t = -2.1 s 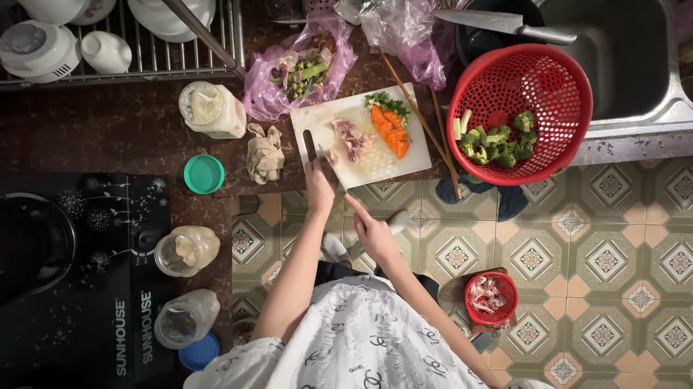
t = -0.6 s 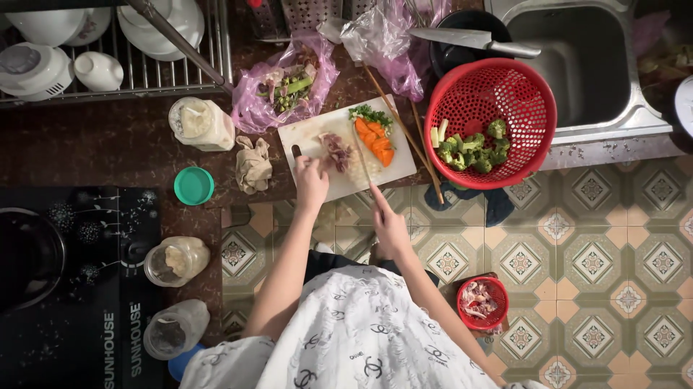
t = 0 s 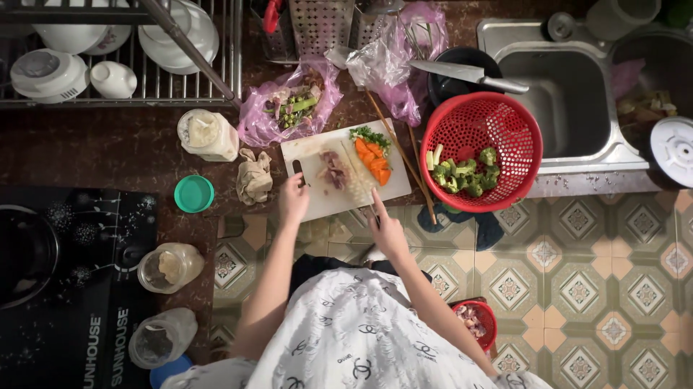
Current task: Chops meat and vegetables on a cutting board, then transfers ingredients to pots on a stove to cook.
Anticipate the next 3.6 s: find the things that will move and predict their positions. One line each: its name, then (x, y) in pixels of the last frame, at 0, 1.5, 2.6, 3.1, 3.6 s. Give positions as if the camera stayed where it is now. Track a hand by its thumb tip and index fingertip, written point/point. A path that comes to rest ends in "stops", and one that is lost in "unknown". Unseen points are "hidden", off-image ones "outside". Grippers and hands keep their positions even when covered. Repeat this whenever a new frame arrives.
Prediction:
cleaver with black handle: (360, 182) (329, 158) (279, 226) stops
left hand: (306, 186)/(300, 174) (233, 314)/(226, 301) outside (125, 329)/(112, 328) (136, 318)/(121, 318)
right hand: (370, 217)/(378, 189) (328, 184)/(332, 165) unknown

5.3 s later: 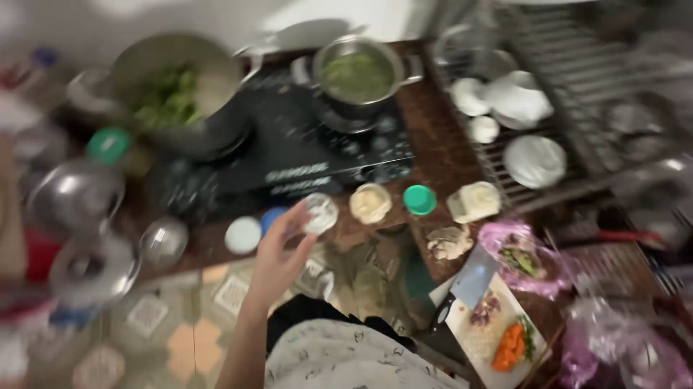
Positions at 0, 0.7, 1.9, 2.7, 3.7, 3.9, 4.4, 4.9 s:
white deep plate: hidden (26, 280) (136, 187) (154, 177) (140, 121) (119, 134) (123, 174) (141, 180)
large metal serving spoon: hidden (125, 190) (222, 69) (209, 108) (140, 30) (200, 53) (234, 116) (211, 116)
cooked broccoli florets: (168, 99) (168, 99) (168, 99) (199, 120) (164, 136) (147, 149) (146, 188) (163, 189)
left hand: (312, 234)/(300, 200) (1, 318)/(3, 305) (97, 202)/(109, 201) (114, 187)/(132, 186) (79, 136)/(120, 128) (61, 152)/(99, 146) (63, 190)/(95, 183) (87, 192)/(117, 186)

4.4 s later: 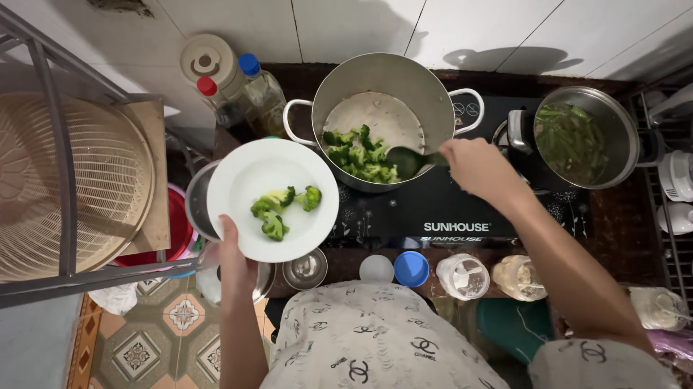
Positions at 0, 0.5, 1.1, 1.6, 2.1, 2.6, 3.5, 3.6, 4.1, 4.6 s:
white deep plate: (273, 200) (289, 208) (286, 197) (333, 152) (269, 173) (248, 207) (290, 166) (307, 154) (330, 137) (265, 164)
large metal serving spoon: (417, 161) (378, 149) (399, 133) (385, 105) (425, 119) (367, 144) (415, 107) (406, 105) (377, 91) (427, 142)
cooked broccoli florets: (281, 209) (300, 214) (295, 206) (341, 152) (280, 172) (259, 203) (301, 166) (323, 152) (337, 135) (271, 161)
left hand: (223, 217)/(241, 203) (244, 220)/(261, 207) (232, 212)/(255, 196) (271, 165)/(299, 152) (214, 203)/(234, 181) (198, 237)/(216, 215) (232, 186)/(254, 169) (246, 172)/(271, 158) (262, 155)/(290, 137) (200, 195)/(224, 169)
right hand: (447, 155)/(443, 153) (393, 147)/(389, 153) (448, 129)/(431, 137) (464, 149)/(442, 127) (457, 123)/(450, 124) (392, 135)/(390, 148) (481, 105)/(456, 114) (476, 103)/(450, 110) (458, 146)/(434, 116) (467, 145)/(456, 135)

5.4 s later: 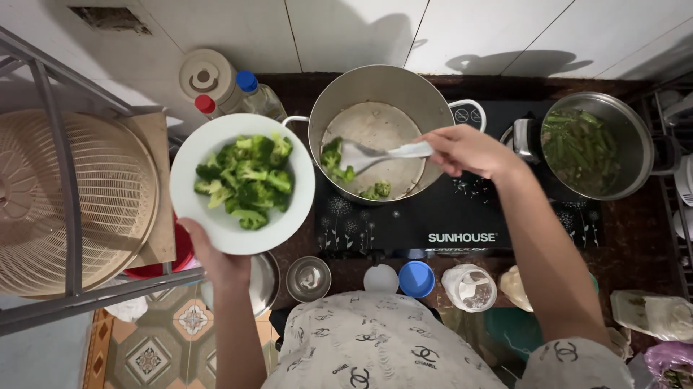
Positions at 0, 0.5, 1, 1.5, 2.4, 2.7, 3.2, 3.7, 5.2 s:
white deep plate: (243, 184) (292, 158) (311, 153) (264, 168) (240, 188) (240, 188) (289, 161) (299, 158) (297, 174)
large metal serving spoon: (381, 155) (396, 98) (360, 105) (423, 150) (363, 149) (371, 138) (370, 108) (394, 67) (438, 122)
cooked broccoli florets: (246, 179) (299, 153) (315, 152) (266, 165) (244, 184) (244, 184) (292, 156) (301, 156) (300, 169)
left hand: (182, 221)/(202, 191) (232, 187)/(255, 165) (248, 176)/(276, 155) (204, 207)/(224, 179) (175, 233)/(195, 199) (175, 234)/(195, 199) (226, 199)/(248, 173) (237, 196)/(259, 169) (232, 212)/(253, 184)
right hand: (429, 137)/(417, 146) (474, 90)/(450, 100) (454, 135)/(424, 115) (475, 153)/(457, 134) (389, 142)/(380, 148) (405, 127)/(393, 132) (451, 121)/(429, 113) (477, 108)/(462, 94) (529, 140)/(501, 132)

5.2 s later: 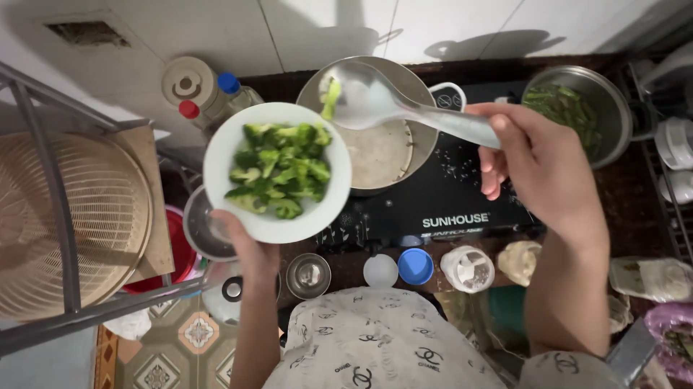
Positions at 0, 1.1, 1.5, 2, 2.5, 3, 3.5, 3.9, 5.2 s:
white deep plate: (277, 173) (522, 198) (513, 177) (509, 175) (510, 163) (485, 169) stops
large metal serving spoon: (406, 109) (593, 205) (572, 168) (539, 161) (539, 148) (515, 152) stops
cooked broccoli florets: (280, 169) (518, 196) (511, 174) (507, 173) (508, 161) (484, 166) stops
left hand: (215, 216)/(236, 187) (463, 201)/(481, 199) (463, 183)/(475, 184) (462, 182)/(452, 182) (465, 184)/(455, 179) (355, 262)/(340, 244) (241, 342)/(225, 325) outside/(171, 377) (280, 112)/(272, 109)
right hand: (492, 119)/(467, 113) (644, 257)/(617, 242) (603, 218)/(601, 205) (568, 197)/(568, 184) (559, 186)/(563, 163) (537, 207)/(539, 197) (382, 223)/(390, 225) (390, 215)/(390, 215) (512, 88)/(514, 88)

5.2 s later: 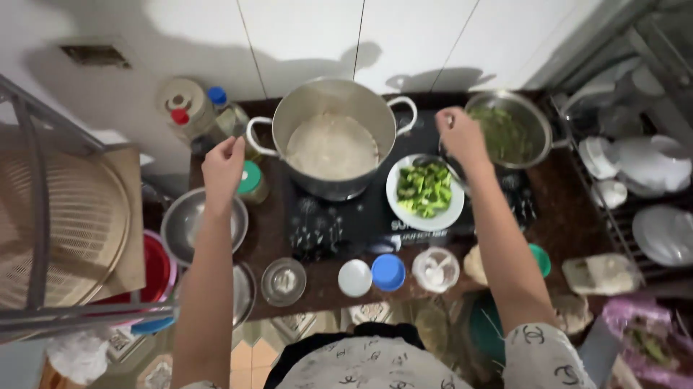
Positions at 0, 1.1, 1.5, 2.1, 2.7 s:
large aluminium stockpot: (334, 134) (335, 130) (338, 132) (337, 130) (380, 129)
left hand: (239, 141)/(233, 140) (243, 143)/(244, 141) (242, 132)/(249, 133) (238, 135)/(243, 134) (248, 210)/(253, 195)
right hand: (442, 112)/(445, 113) (419, 98)/(422, 103) (422, 115)/(425, 118) (427, 118)/(430, 121) (592, 299)/(584, 284)

